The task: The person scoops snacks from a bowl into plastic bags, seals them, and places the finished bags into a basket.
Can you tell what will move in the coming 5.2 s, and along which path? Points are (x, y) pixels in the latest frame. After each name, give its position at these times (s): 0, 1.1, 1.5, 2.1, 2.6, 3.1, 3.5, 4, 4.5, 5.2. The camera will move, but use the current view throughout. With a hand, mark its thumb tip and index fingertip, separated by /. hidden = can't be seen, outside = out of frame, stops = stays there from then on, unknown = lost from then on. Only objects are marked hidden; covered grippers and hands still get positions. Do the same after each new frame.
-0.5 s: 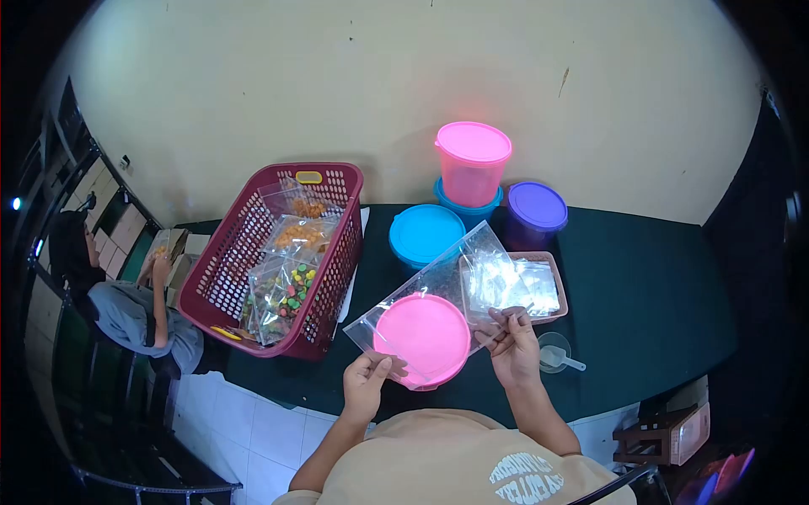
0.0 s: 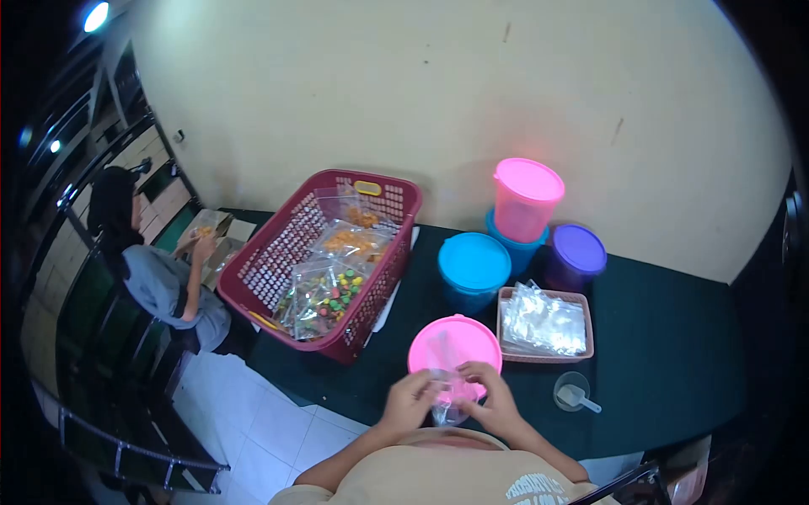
clear empty plastic bag: (444, 379) (419, 354) (417, 321) (386, 346) (393, 336) (408, 338) (409, 381) (457, 407) (407, 379) (415, 380)
left hand: (438, 383)/(444, 380) (454, 395)/(445, 383) (428, 393)/(422, 384) (445, 437)/(459, 377) (443, 441)/(469, 385) (456, 427)/(478, 386) (449, 423)/(465, 394) (453, 440)/(483, 388) (460, 424)/(478, 374) (447, 426)/(454, 356)
right hand: (453, 406)/(462, 371) (454, 404)/(460, 401) (477, 388)/(482, 378) (451, 404)/(443, 392) (452, 402)/(446, 398) (463, 394)/(465, 391) (461, 394)/(464, 387) (458, 371)/(460, 370) (457, 354)/(452, 352) (443, 383)/(454, 393)

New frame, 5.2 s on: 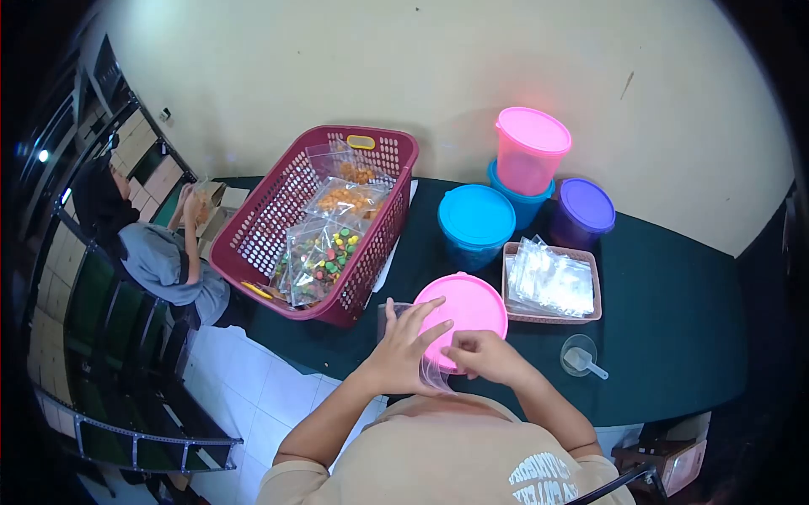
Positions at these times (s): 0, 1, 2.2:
clear empty plastic bag: (415, 347) (389, 338) (367, 347)
round pink lid: (460, 319) (458, 320) (463, 209)
left hand: (449, 398)/(456, 321) (408, 367)/(379, 315) (387, 380)/(351, 325)
right hand: (445, 350)/(457, 360) (463, 383)/(465, 368) (480, 246)/(481, 237)

